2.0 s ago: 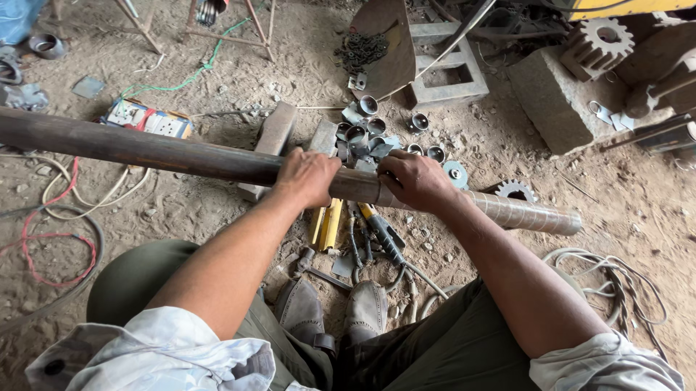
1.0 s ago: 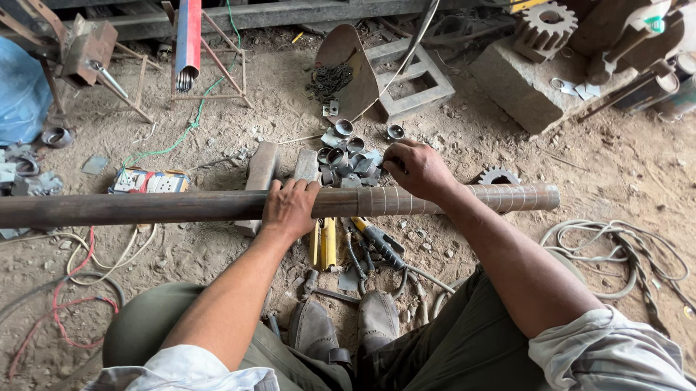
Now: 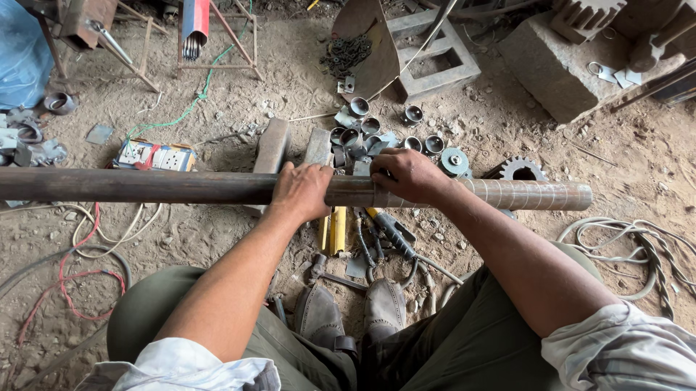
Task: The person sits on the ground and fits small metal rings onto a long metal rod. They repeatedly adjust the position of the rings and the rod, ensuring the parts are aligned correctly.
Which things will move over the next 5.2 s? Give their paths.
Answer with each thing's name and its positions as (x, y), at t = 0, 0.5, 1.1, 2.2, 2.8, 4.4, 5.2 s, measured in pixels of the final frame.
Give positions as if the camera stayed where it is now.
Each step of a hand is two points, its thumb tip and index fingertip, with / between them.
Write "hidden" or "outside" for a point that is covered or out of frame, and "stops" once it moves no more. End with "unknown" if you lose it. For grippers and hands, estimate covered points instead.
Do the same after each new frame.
small metal ring sleeve: (381, 194) (380, 192) (366, 191) (386, 192) (386, 192) hidden (376, 194)
left hand: (320, 206)/(322, 180) (321, 210)/(322, 180) (320, 217)/(315, 175) (367, 201)/(368, 174) (364, 199)/(367, 174) (382, 210)/(374, 189) (358, 211)/(356, 183)
right hand: (370, 176)/(374, 173) (379, 159)/(380, 159) (591, 139)/(588, 142) (583, 183)/(585, 187) (585, 174)/(581, 183) unknown

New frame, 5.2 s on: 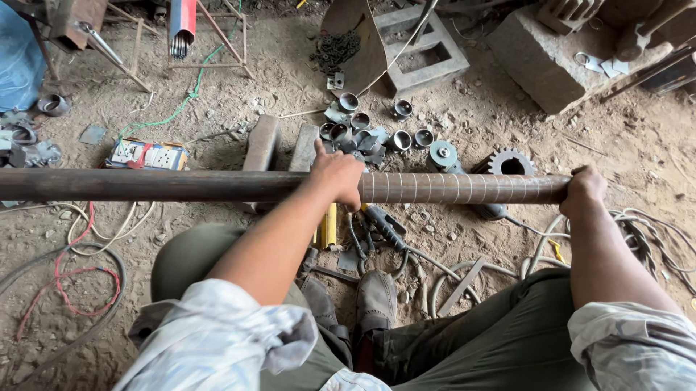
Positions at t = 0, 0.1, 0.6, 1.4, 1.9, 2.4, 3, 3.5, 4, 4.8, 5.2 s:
left hand: (349, 206)/(347, 178) (347, 200)/(350, 168) (343, 193)/(346, 188) (341, 202)/(345, 175) (349, 212)/(347, 188) (337, 189)/(346, 175) (338, 197)/(340, 184) (346, 209)/(344, 188) (352, 214)/(344, 171) (351, 213)/(345, 173) (339, 195)/(343, 177)

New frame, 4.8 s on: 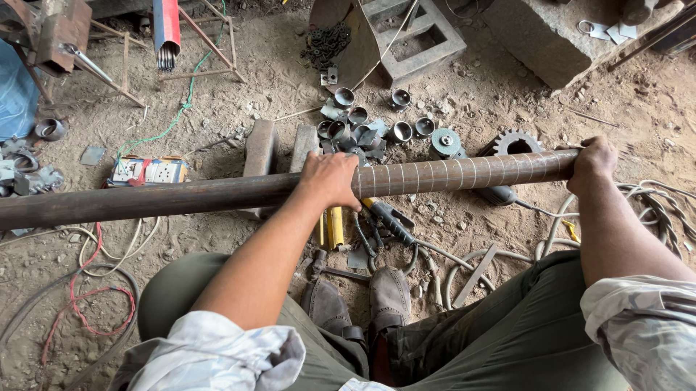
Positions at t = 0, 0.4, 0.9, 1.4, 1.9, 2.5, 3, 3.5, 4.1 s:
small metal ring sleeve: (367, 181) (366, 181) (366, 180) (366, 180) (365, 182) (365, 181) (356, 179) (368, 180) (380, 185)
left hand: (357, 211)/(346, 170) (343, 193)/(345, 175) (349, 202)/(344, 180) (350, 204)/(342, 185) (352, 207)/(343, 184) (349, 213)/(348, 172) (339, 212)/(337, 168) (334, 212)/(335, 175) (335, 200)/(342, 174)
right hand: (594, 138)/(589, 138) (594, 135)/(587, 136) (595, 138)/(594, 138) (600, 133)/(594, 133) (595, 139)/(595, 137) (590, 137)/(583, 132) (586, 102)/(583, 97) (382, 151)/(384, 150) (368, 163)/(371, 162)

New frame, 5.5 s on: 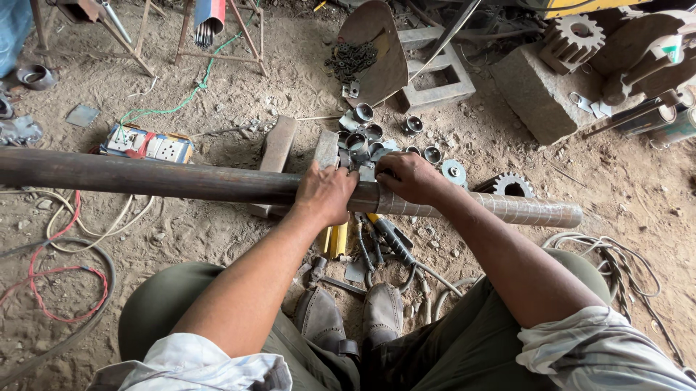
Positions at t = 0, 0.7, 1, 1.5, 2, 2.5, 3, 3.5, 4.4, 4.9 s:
left hand: (334, 204)/(343, 185) (329, 189)/(342, 179) (331, 191)/(339, 176) (332, 192)/(341, 176) (334, 193)/(343, 174) (335, 188)/(345, 174) (335, 189)/(344, 172) (334, 191)/(344, 174) (340, 217)/(340, 187) (325, 188)/(332, 182)

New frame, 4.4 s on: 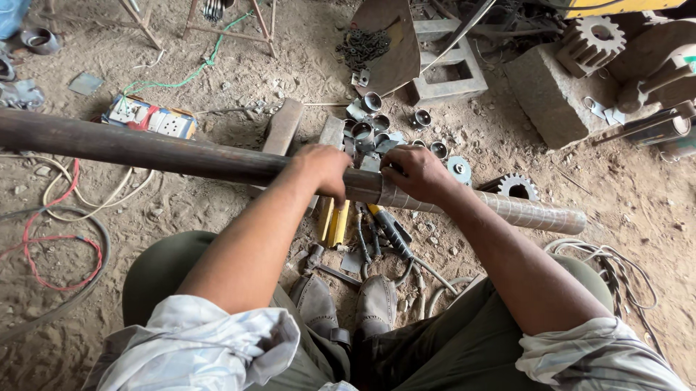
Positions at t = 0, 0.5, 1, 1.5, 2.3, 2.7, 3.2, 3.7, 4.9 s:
left hand: (340, 206)/(342, 176) (327, 176)/(335, 171) (336, 196)/(340, 169) (327, 167)/(338, 163) (329, 182)/(339, 164) stops

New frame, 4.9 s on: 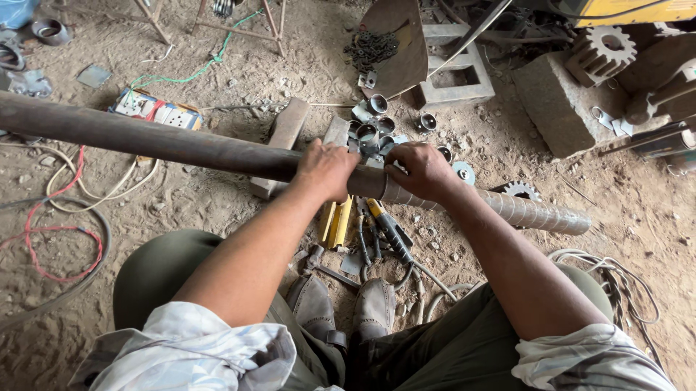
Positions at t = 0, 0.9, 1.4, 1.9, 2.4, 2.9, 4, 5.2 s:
right hand: (387, 166)/(391, 164) (393, 161)/(393, 156) (392, 169)/(392, 162) (401, 156)/(399, 156) (405, 152)/(402, 150) (395, 164)/(392, 161) stops

